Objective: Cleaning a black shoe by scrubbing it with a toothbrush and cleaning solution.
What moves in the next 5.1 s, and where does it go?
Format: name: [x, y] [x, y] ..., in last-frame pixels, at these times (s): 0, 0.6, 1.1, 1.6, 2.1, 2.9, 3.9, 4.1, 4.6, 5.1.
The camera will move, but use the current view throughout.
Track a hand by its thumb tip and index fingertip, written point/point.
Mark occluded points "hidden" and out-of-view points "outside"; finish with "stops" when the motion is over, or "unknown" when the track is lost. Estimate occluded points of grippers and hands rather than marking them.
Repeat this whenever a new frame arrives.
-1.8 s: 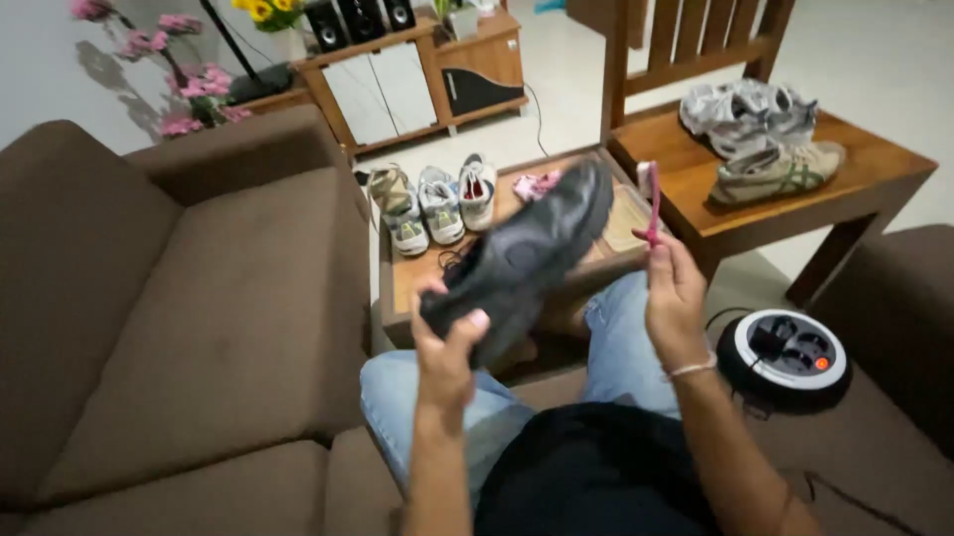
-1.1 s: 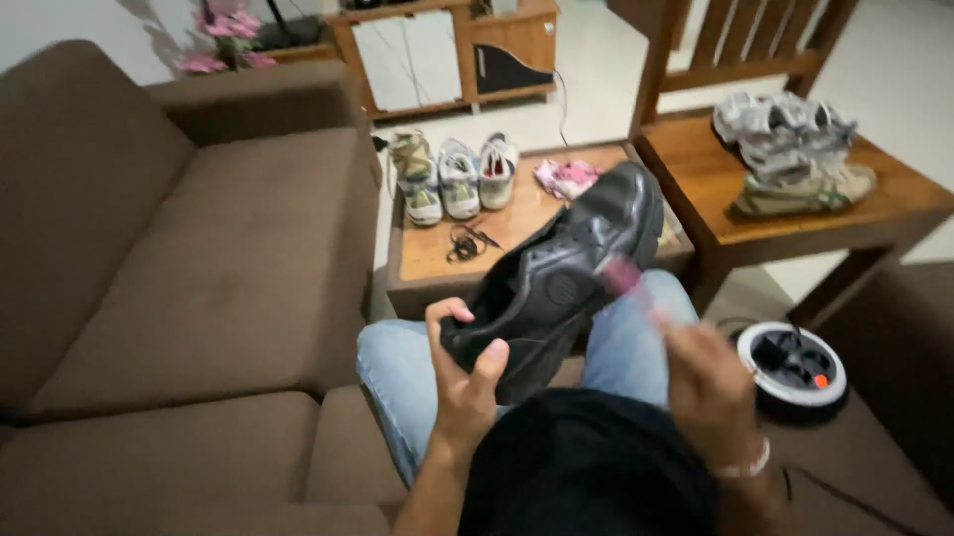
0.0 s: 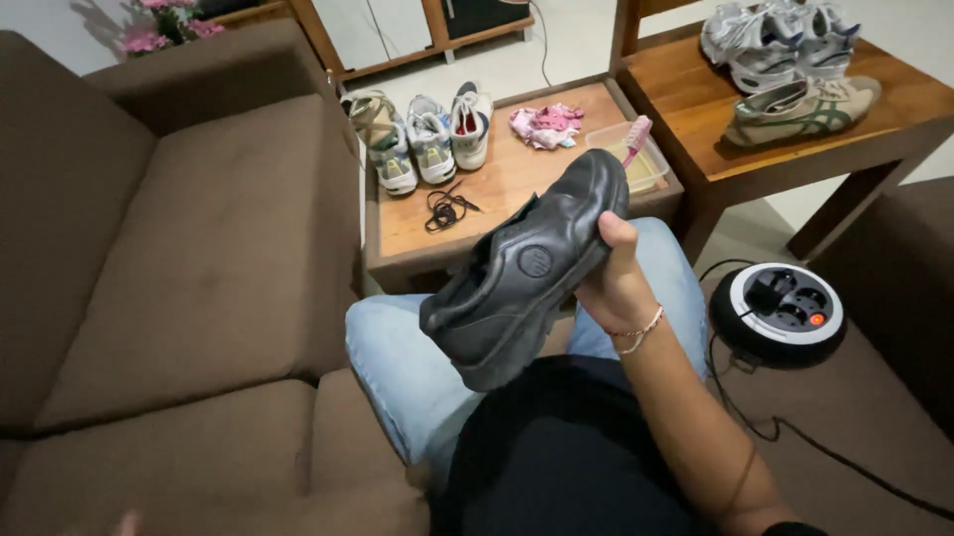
black leather shoe: [528, 268] [531, 228] [521, 246] [489, 240] [514, 243] [519, 249] [505, 233] [502, 232] [497, 235] [494, 235]
pink toothbrush: [632, 150] [661, 99] [652, 137] [563, 278] [625, 233] [631, 219] [541, 292] [543, 286] [609, 219] [576, 264]
right hand: [611, 206]/[556, 198] [616, 173]/[568, 161] [652, 212]/[643, 146] [604, 299]/[577, 282] [639, 277]/[612, 244] [651, 266]/[627, 236] [590, 298]/[558, 278] [583, 303]/[549, 283] [625, 263]/[603, 235] [598, 293]/[572, 269]

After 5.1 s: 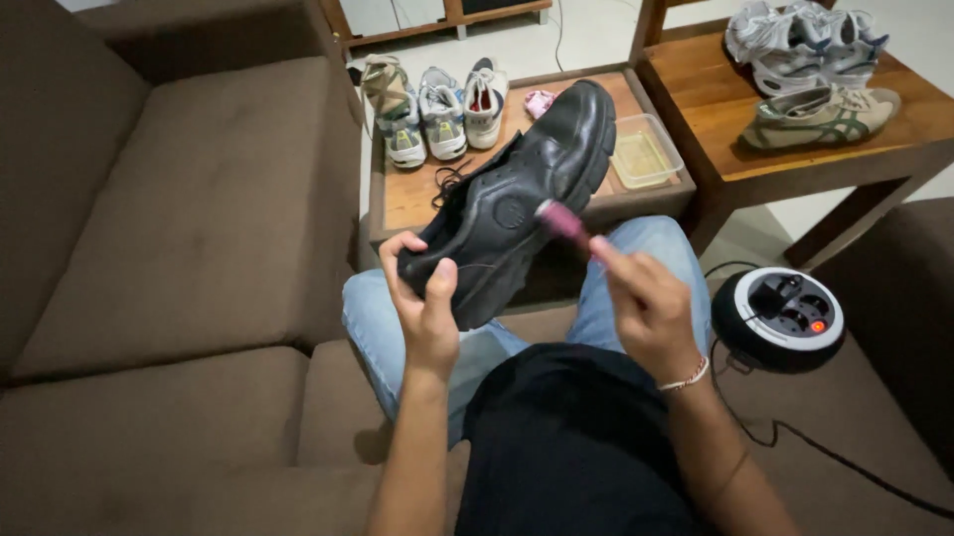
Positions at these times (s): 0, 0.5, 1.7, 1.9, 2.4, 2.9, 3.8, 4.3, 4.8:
black leather shoe: [513, 208] [511, 203] [458, 247] [474, 255] [469, 196] [463, 272] [477, 302] [489, 300] [485, 303]
pink toothbrush: [590, 244] [565, 254] [661, 165] [652, 167] [595, 182] [558, 251] [547, 329] [550, 314] [617, 275]
left hand: [451, 263]/[427, 252] [439, 256]/[425, 248] [407, 286]/[402, 286] [424, 284]/[420, 283] [395, 259]/[394, 263] [379, 355]/[378, 371] [375, 360]/[374, 372] [383, 351]/[404, 368] [362, 349]/[380, 367]
right hand: [608, 275]/[587, 248] [596, 282]/[571, 252] [669, 197]/[655, 158] [666, 191]/[657, 171] [610, 222]/[594, 198] [591, 297]/[557, 278] [575, 363]/[548, 342] [579, 360]/[550, 348] [627, 317]/[604, 308]

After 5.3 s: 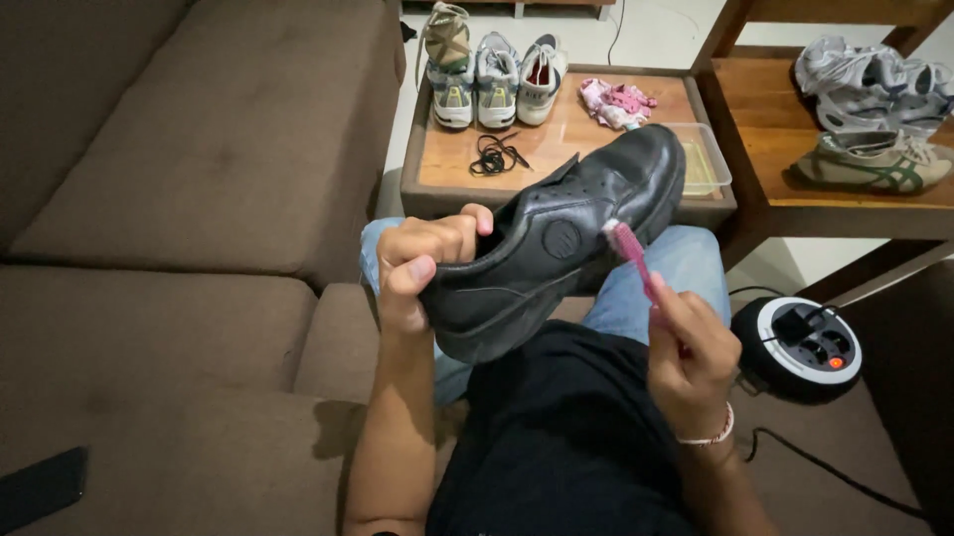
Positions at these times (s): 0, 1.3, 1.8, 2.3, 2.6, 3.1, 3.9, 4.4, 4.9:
black leather shoe: [555, 243] [567, 248] [572, 251] [565, 261] [572, 263] [575, 257] [584, 261] [588, 252] [579, 250]
pink toothbrush: [642, 271] [673, 259] [662, 270] [717, 246] [701, 263] [670, 282] [639, 296] [693, 264] [665, 267]
left hand: [434, 259]/[420, 279] [455, 272]/[447, 297] [465, 270]/[443, 288] [441, 280]/[432, 297] [454, 287]/[437, 304] [472, 294]/[453, 310] [501, 285]/[470, 303] [489, 284]/[455, 298] [485, 288]/[462, 309]
right hand: [649, 318]/[641, 288] [680, 303]/[667, 277] [670, 319]/[664, 284] [716, 296]/[704, 266] [720, 310]/[703, 284] [691, 314]/[673, 289] [665, 328]/[651, 299] [704, 305]/[696, 271] [676, 314]/[657, 287]

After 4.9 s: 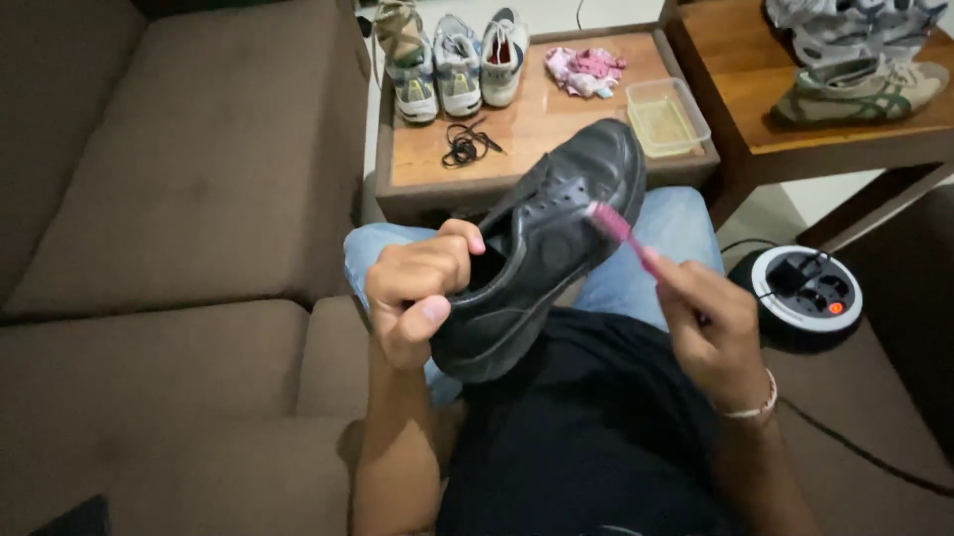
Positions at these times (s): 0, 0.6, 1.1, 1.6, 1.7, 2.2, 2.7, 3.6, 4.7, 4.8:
black leather shoe: [540, 250] [541, 255] [541, 250] [531, 247] [531, 245] [532, 240] [525, 240] [522, 241] [524, 241] [532, 247]
pink toothbrush: [638, 250] [588, 304] [621, 261] [625, 254] [633, 247] [604, 264] [597, 274] [652, 227] [584, 283] [591, 278]
left hand: [444, 305]/[431, 325] [443, 303]/[432, 323] [436, 294]/[430, 315] [413, 282]/[413, 304] [413, 282]/[412, 304] [416, 274]/[417, 299] [419, 272]/[426, 299] [408, 274]/[413, 298] stops
right hand: [656, 297]/[632, 272] [629, 316]/[607, 289] [648, 294]/[628, 268] [655, 285]/[633, 259] [657, 291]/[636, 263] [637, 294]/[613, 270] [628, 302]/[604, 277] [659, 275]/[646, 244] [622, 314]/[593, 286] [633, 306]/[606, 277]

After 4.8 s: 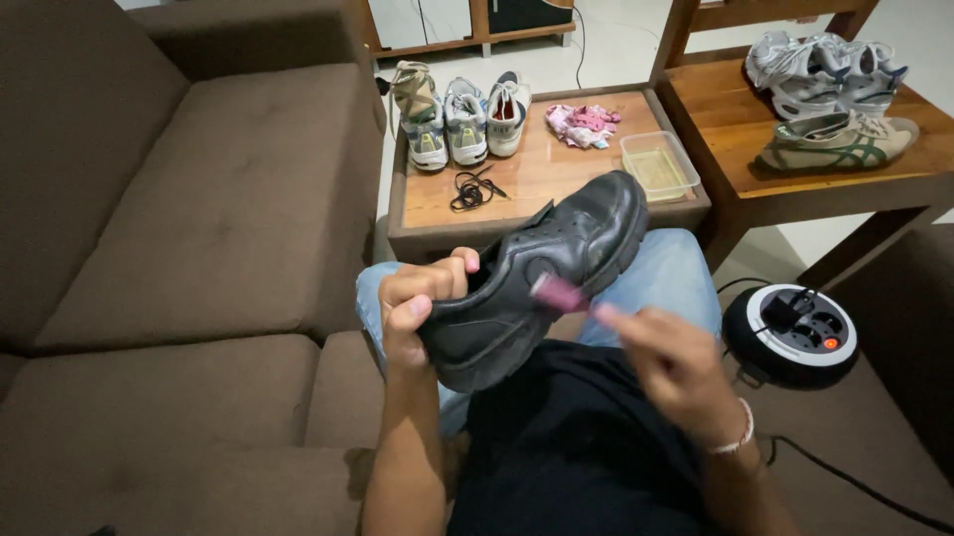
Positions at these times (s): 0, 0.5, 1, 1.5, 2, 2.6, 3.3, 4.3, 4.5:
pink toothbrush: [590, 308] [634, 279] [654, 261] [625, 276] [614, 286] [610, 286] [604, 285] [616, 299] [623, 297]
left hand: [426, 300]/[426, 325] [435, 306]/[434, 332] [434, 308]/[434, 334] [437, 308]/[438, 333] [442, 307]/[444, 333] [446, 308]/[444, 333] [449, 307]/[446, 334] [435, 311]/[434, 335] [434, 310]/[433, 334]
right hand: [631, 334]/[603, 307] [660, 313]/[637, 287] [668, 299]/[649, 268] [647, 318]/[624, 290] [638, 322]/[615, 293] [638, 327]/[611, 299] [624, 323]/[601, 297] [646, 318]/[622, 298] [658, 314]/[634, 292]

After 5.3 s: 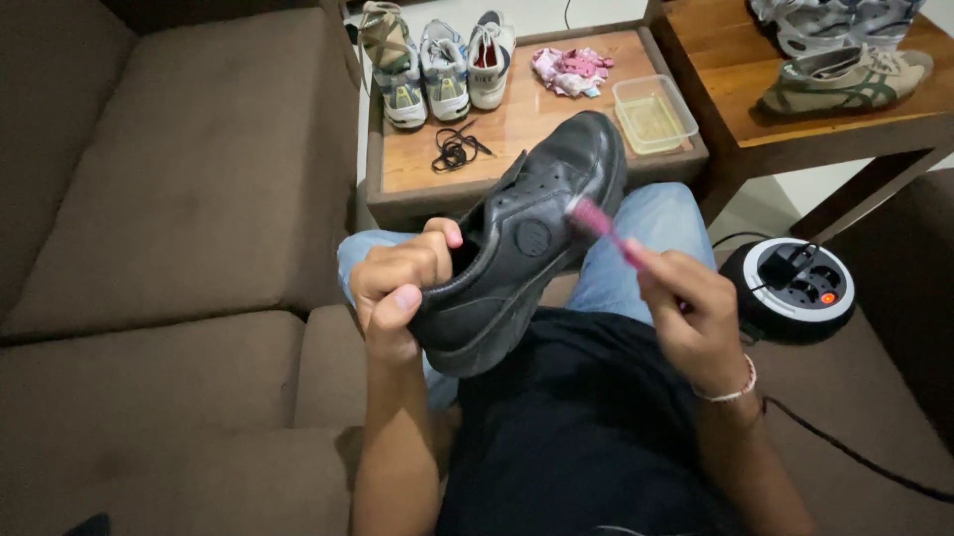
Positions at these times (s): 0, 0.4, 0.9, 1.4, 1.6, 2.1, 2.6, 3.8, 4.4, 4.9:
pink toothbrush: [620, 243] [610, 265] [584, 286] [646, 230] [638, 253] [613, 285] [588, 287] [636, 239] [610, 265] [588, 276]
right hand: [643, 280]/[621, 252] [644, 301]/[619, 274] [617, 315]/[593, 292] [666, 273]/[650, 237] [671, 284]/[658, 245] [643, 299]/[620, 274] [628, 315]/[598, 293] [660, 277]/[638, 248] [644, 292]/[623, 267] [624, 302]/[599, 277]

